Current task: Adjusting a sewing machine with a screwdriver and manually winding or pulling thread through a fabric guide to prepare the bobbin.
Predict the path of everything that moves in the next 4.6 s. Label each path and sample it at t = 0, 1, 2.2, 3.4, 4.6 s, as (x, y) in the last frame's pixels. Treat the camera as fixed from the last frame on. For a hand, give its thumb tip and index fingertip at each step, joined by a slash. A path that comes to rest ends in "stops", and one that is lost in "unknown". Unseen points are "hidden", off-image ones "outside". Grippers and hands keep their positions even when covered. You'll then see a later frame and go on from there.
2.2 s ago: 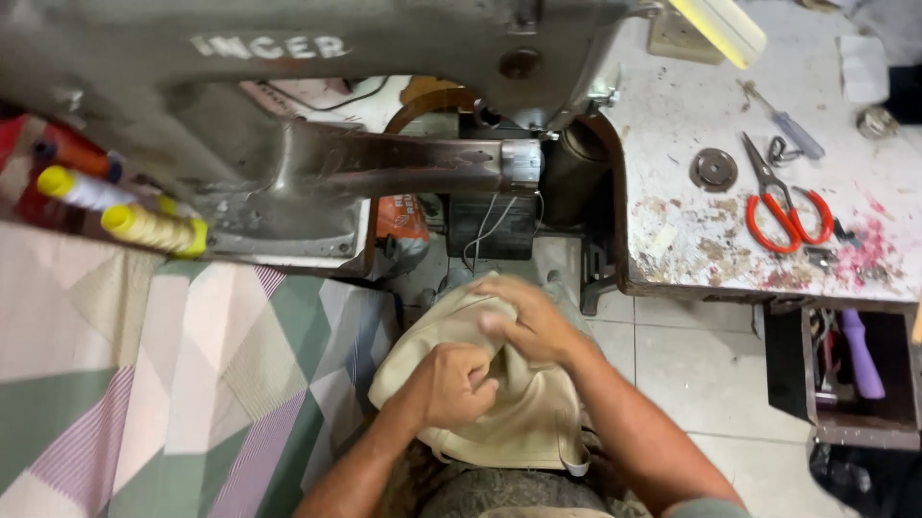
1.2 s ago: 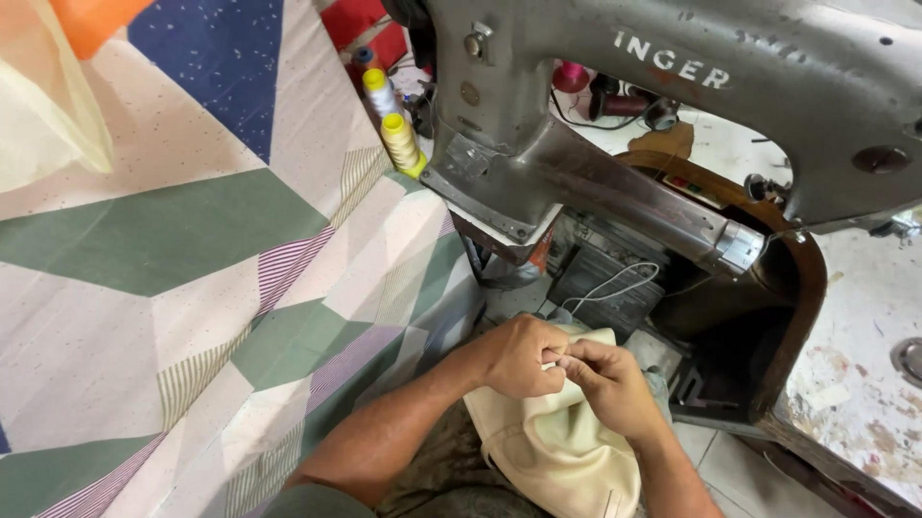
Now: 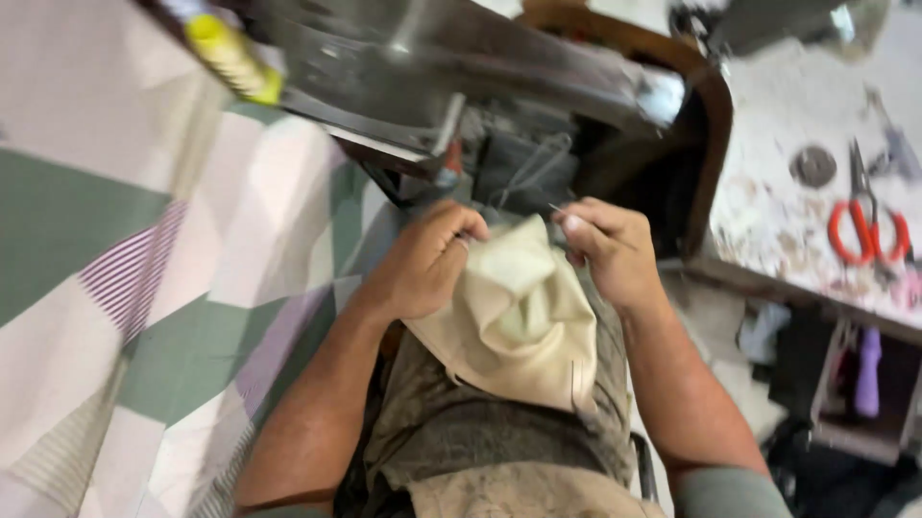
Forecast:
small dark metal bobbin: (468, 236) (607, 262) (650, 251) (634, 262) (614, 240)
thin cream sewing thread: (562, 204) hidden (668, 146) hidden hidden
left hand: (461, 242)/(482, 235) (618, 265)/(615, 252) (647, 263)/(655, 238) (632, 271)/(637, 253) (615, 247)/(614, 238)
right hand: (560, 221)/(555, 220) (607, 262)/(597, 257) (681, 259)/(664, 254) (621, 240)/(608, 244) (615, 269)/(612, 277)

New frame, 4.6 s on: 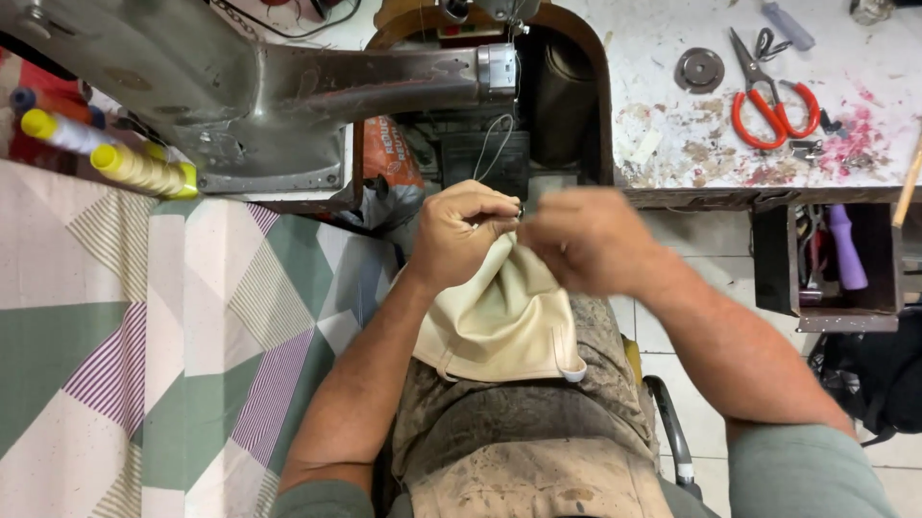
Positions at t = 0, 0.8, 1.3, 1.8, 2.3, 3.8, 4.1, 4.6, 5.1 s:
small dark metal bobbin: (517, 211) (501, 190) (509, 201) (492, 209) (486, 214) (487, 219) stops
left hand: (521, 217)/(515, 209) (506, 196)/(498, 192) (510, 211)/(509, 206) (494, 215)/(491, 210) (489, 219)/(485, 215) (488, 224)/(486, 222) stops
right hand: (530, 238)/(528, 246) (505, 210)/(505, 218) (516, 166)/(516, 178) (500, 246)/(486, 247) (492, 257)/(492, 263) (491, 198)/(486, 203) (494, 227)/(500, 243) (496, 265)/(487, 262) (493, 274)/(495, 283)

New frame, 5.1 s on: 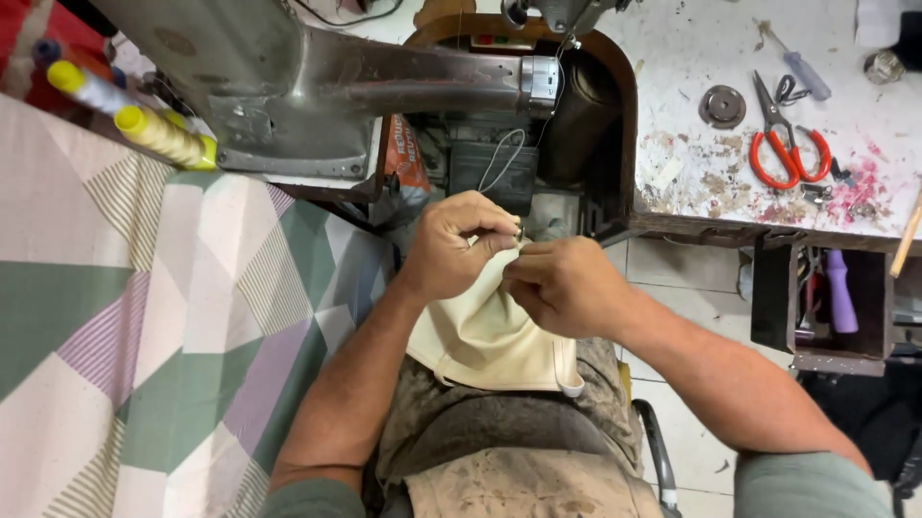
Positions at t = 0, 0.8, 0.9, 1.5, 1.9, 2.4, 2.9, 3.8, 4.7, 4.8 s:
left hand: (520, 235)/(515, 230) (509, 227)/(508, 225) (513, 231)/(512, 224) (519, 225)/(515, 225) (518, 223)/(511, 218) (519, 222)/(515, 217) (515, 217)/(515, 212) (515, 228)/(510, 223) stops
right hand: (516, 280)/(516, 288) (497, 275)/(505, 282) (521, 209)/(528, 224) (532, 224)/(521, 222) (534, 224)/(532, 239) (538, 202)/(536, 213) (530, 244)/(517, 251) (521, 196)/(521, 206) (521, 251)/(516, 258) (536, 203)/(534, 214)

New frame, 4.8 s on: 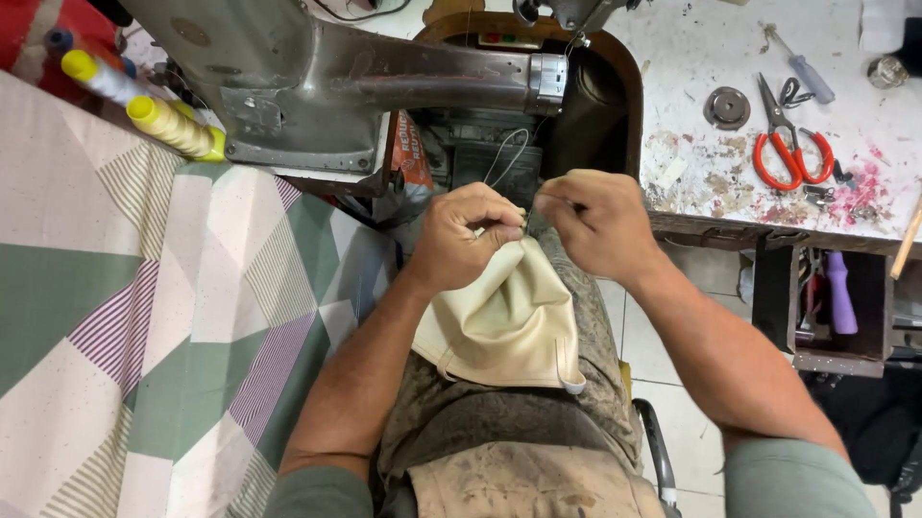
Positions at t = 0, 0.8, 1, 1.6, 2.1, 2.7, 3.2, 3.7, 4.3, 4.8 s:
thin cream sewing thread: (569, 86) (572, 90) (575, 91) (574, 93) (573, 95) (573, 88) (573, 105) (573, 126) (561, 130) (573, 143)
right hand: (543, 197)/(540, 208) (523, 239)/(520, 245) (533, 231)/(520, 242) (529, 221)/(529, 234) (533, 194)/(534, 202) (526, 208)/(510, 207) (525, 210)/(514, 211) (528, 197)/(519, 199) (518, 251)/(515, 254) (525, 242)/(520, 243)

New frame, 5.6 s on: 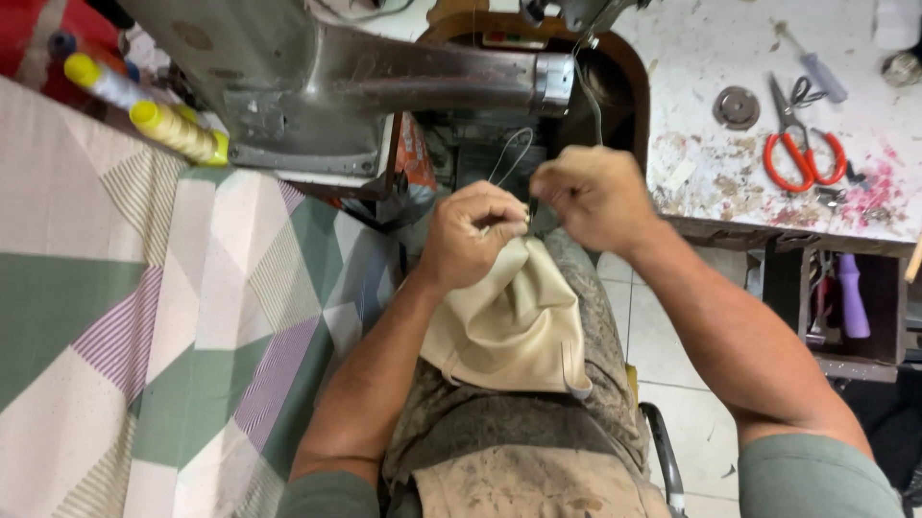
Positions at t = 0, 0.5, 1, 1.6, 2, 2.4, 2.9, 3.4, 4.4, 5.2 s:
small dark metal bobbin: (527, 216) (521, 210) (543, 245) (535, 258) (527, 286) (514, 297) stops
thin cream sewing thread: (595, 112) (557, 152) (574, 165) (554, 145) (567, 153) (558, 149) (573, 71) (556, 146) (570, 114) (558, 148)
left hand: (528, 223)/(522, 217) (521, 216)/(517, 208) (541, 253)/(541, 237) (541, 269)/(543, 265) (533, 294)/(540, 287) (513, 302)/(524, 303) stops
right hand: (533, 189)/(536, 200) (591, 127)/(577, 126) (590, 94)/(584, 111) (542, 200)/(541, 195) (574, 67)/(571, 68) (559, 216)/(557, 218) (579, 70)/(570, 77) (552, 226)/(553, 222) (553, 204)/(553, 188) (555, 226)/(558, 223)

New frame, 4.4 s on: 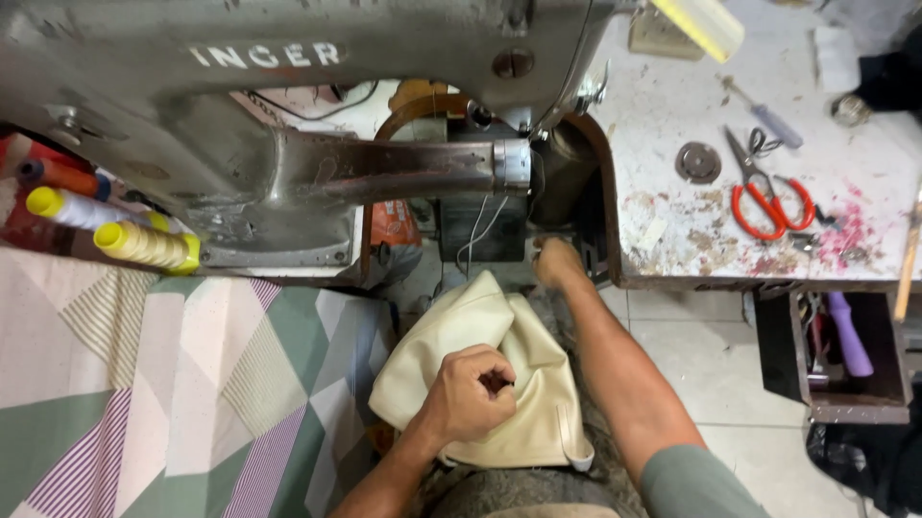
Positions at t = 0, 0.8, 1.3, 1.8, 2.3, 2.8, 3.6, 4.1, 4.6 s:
small dark metal bobbin: (501, 381) (501, 382) (510, 377) (503, 372) (524, 341) (540, 290) (527, 294) (541, 311) (524, 311)
thin cream sewing thread: (540, 180) (533, 211) (529, 149) (528, 197) (530, 226) (536, 240) (532, 261) (542, 273) (529, 259)
left hand: (501, 388)/(511, 386) (500, 389)/(511, 387) (509, 385)/(519, 381) (503, 378)/(515, 374) (534, 348)/(535, 331) (536, 293)/(531, 277) (526, 294)/(523, 287) (542, 316)/(540, 311) (520, 310)/(524, 308)
right hand: (537, 260)/(535, 243) (542, 281)/(545, 276) (530, 156)/(528, 165) (538, 252)/(541, 259) (518, 362)/(524, 269) (528, 298)/(525, 301) (535, 349)/(539, 355) (552, 255)/(548, 265) (530, 343)/(523, 358)

